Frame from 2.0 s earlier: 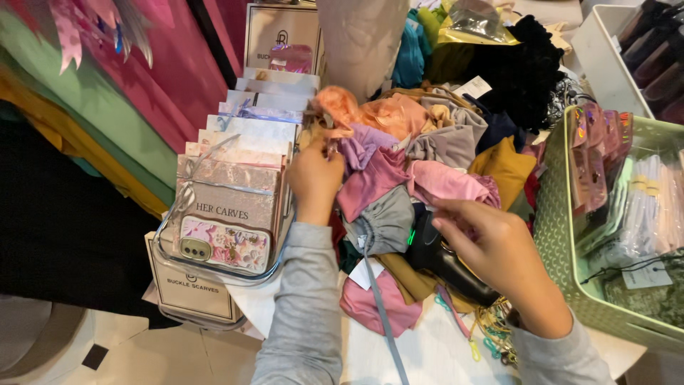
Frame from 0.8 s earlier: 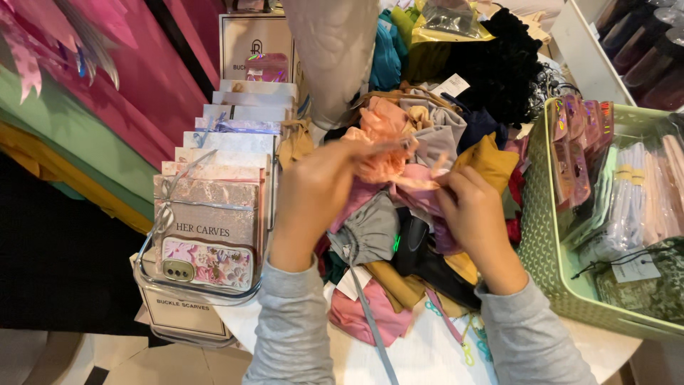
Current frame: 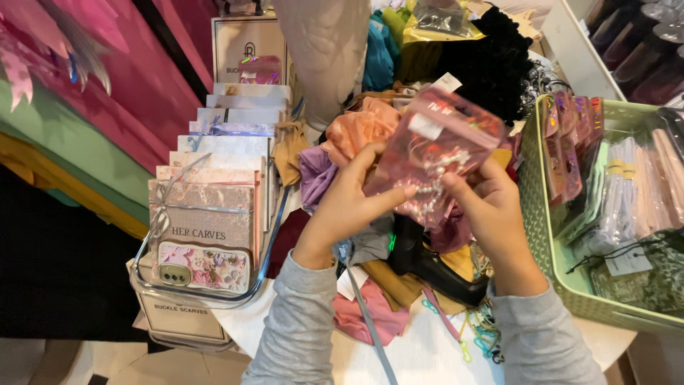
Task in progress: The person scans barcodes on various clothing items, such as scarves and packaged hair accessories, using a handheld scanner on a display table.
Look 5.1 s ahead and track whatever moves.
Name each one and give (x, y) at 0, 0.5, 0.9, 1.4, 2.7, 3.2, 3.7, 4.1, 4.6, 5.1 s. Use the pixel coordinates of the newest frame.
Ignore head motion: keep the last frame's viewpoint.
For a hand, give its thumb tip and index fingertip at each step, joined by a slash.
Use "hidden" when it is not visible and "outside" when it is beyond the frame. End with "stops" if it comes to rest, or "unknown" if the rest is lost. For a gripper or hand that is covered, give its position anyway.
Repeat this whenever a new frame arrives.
pink zip bag of pearl jewelry: (433, 155) (388, 191) (376, 197) (371, 178) (381, 177) (376, 176) (378, 176) stops
black handheld barcode scanner: (427, 263) (427, 263) (435, 266) (462, 258) (448, 257) (440, 263) (446, 260) (448, 260) (444, 258) (455, 256)
left hand: (415, 191)/(405, 153) (394, 208)/(384, 177) (379, 221)/(369, 186) (371, 206)/(356, 176) (373, 208)/(365, 180) stops
right hand: (444, 177)/(451, 159) (433, 262)/(444, 243) (452, 287)/(442, 253) (475, 281)/(456, 271) (441, 276)/(432, 265) (437, 283)/(435, 294) (439, 280)/(434, 285) (439, 280)/(433, 277) (430, 288)/(434, 280) (437, 280)/(439, 287)

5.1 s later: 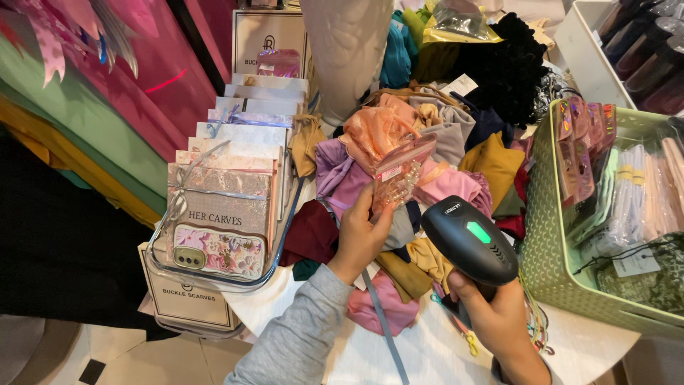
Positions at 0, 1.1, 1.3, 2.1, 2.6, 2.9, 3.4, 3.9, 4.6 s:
pink zip bag of pearl jewelry: (401, 175) (384, 167) (375, 165) (592, 203) outside (604, 156) (582, 152) hidden hidden
black handheld barcode scanner: (471, 252) (455, 250) (433, 257) (480, 279) (480, 279) (480, 279) (480, 279) (480, 279) (444, 266)
grey fabric cap with ties: (398, 230) (398, 230) (398, 230) (398, 230) (398, 230) (398, 230) (398, 230) (398, 230) (385, 219)
left hand: (391, 206)/(383, 178) (384, 201)/(370, 182) (379, 199)/(364, 180) (549, 231)/(550, 183) (598, 231)/(615, 185) (587, 231)/(582, 176) (570, 233)/(572, 161) (531, 246)/(532, 182) (391, 270)/(404, 244)
right hand: (452, 276)/(453, 283) (444, 274)/(459, 248) (432, 281)/(443, 247) (612, 218)/(645, 164) outside (593, 175)/(610, 149) (556, 200)/(573, 172) (573, 205)/(597, 166) (451, 289)/(453, 253)

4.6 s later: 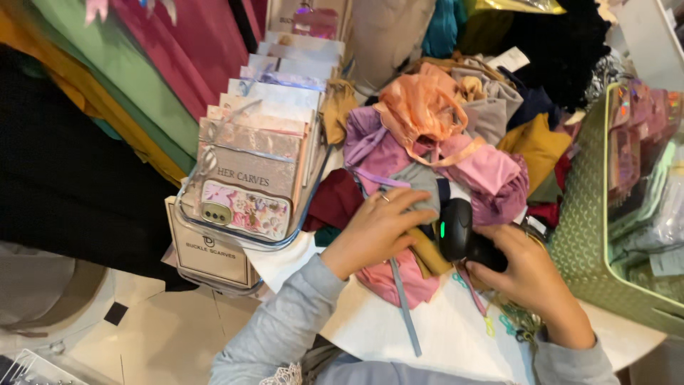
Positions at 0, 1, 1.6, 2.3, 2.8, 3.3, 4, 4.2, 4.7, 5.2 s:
black handheld barcode scanner: (468, 241) (473, 266) (474, 266) (475, 273) (475, 273) (475, 273) (475, 273) (475, 273) (475, 273) (468, 266)
black and yellow patterned drawstring pouch: hidden hidden hidden (471, 200) (511, 173) (563, 154) (417, 195) (410, 185) (420, 184) (416, 185)
pink and mauve fabric cap: (486, 174) (497, 174) (451, 152) (397, 134) (384, 137) (404, 147) stops
mustard fabric cap: (534, 147) (534, 147) (527, 133) (496, 140) stops
olive green fabric cap: hidden hidden (534, 102) (472, 152) (469, 136) (482, 171) stops
grey fabric cap with ties: (415, 187) (352, 181) stops
left hand: (412, 241)/(429, 216) (472, 195)/(490, 198) (505, 182)/(513, 175) (435, 151)/(453, 134) (427, 141)/(442, 123) (478, 185)/(465, 152) (420, 188)/(418, 154) (413, 171)/(407, 137) (432, 174)/(419, 137) (424, 167)/(411, 137)
right hand: (470, 267)/(477, 231) (468, 292)/(477, 257) (469, 291)/(477, 256) (481, 206)/(472, 188) (568, 160)/(553, 153) (631, 198)/(618, 182) (455, 208)/(452, 168) (453, 210)/(449, 186) (431, 202)/(438, 169) (465, 301)/(476, 258)

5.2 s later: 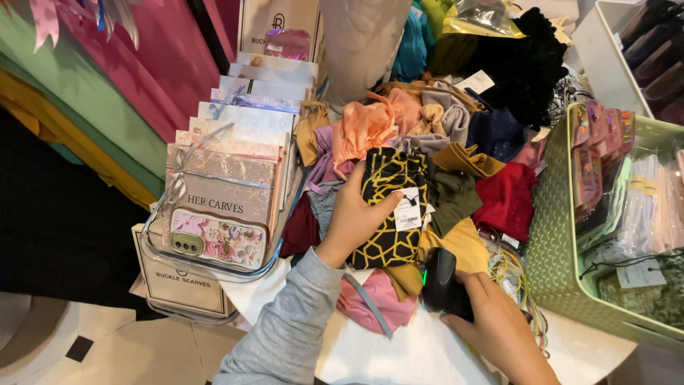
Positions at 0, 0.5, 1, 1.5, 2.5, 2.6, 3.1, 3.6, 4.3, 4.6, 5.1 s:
black handheld barcode scanner: (447, 287) (481, 286) (477, 298) (487, 299) (453, 225) (445, 222) (448, 224) stops
black and yellow patterned drawstring pouch: (391, 210) (392, 208) (392, 207) (392, 207) (393, 209) (391, 208) (471, 234) outside outside outside (674, 276)
left hand: (399, 192)/(385, 162) (399, 193)/(385, 164) (400, 192)/(383, 158) (400, 193)/(382, 159) (398, 195)/(384, 160) (396, 195)/(383, 161) (488, 222)/(477, 174) outside (646, 274)/(632, 243) (645, 274)/(621, 242) (643, 302)/(616, 264)
right hand: (446, 322)/(455, 277) (475, 314)/(480, 296) (474, 320)/(462, 307) (484, 322)/(469, 302) (440, 253)/(469, 224) (434, 250)/(461, 221) (497, 269)/(521, 219) outside outside outside (677, 282)/outside

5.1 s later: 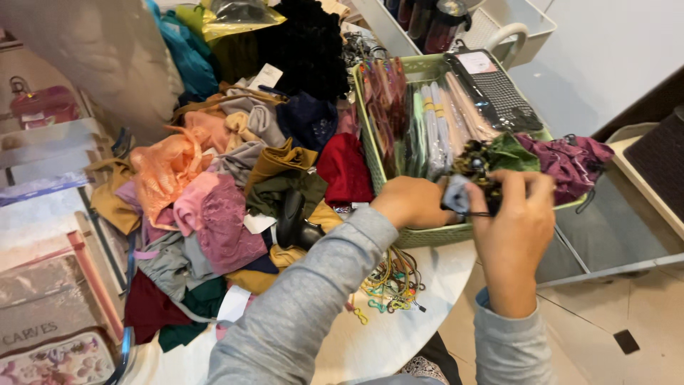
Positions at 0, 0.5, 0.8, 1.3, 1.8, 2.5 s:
black handheld barcode scanner: (296, 225) (296, 225) (296, 225) (306, 235) (333, 211) (360, 195)
pink and mauve fabric cap: (217, 217) (217, 217) (217, 217) (204, 201) (191, 203) (204, 232)
olive green fabric cap: (283, 192) (283, 192) (283, 192) (283, 192) (283, 192) (302, 199)
left hand: (461, 213)/(442, 188) (451, 202)/(449, 189) (447, 180)/(452, 171) (267, 229)/(266, 210) (209, 244)/(208, 225) (300, 231)/(293, 152)
right hand: (470, 188)/(503, 172) (481, 209)/(484, 167) (464, 210)/(472, 189) (329, 249)/(331, 232) (335, 243)/(343, 212) (353, 228)/(368, 199)

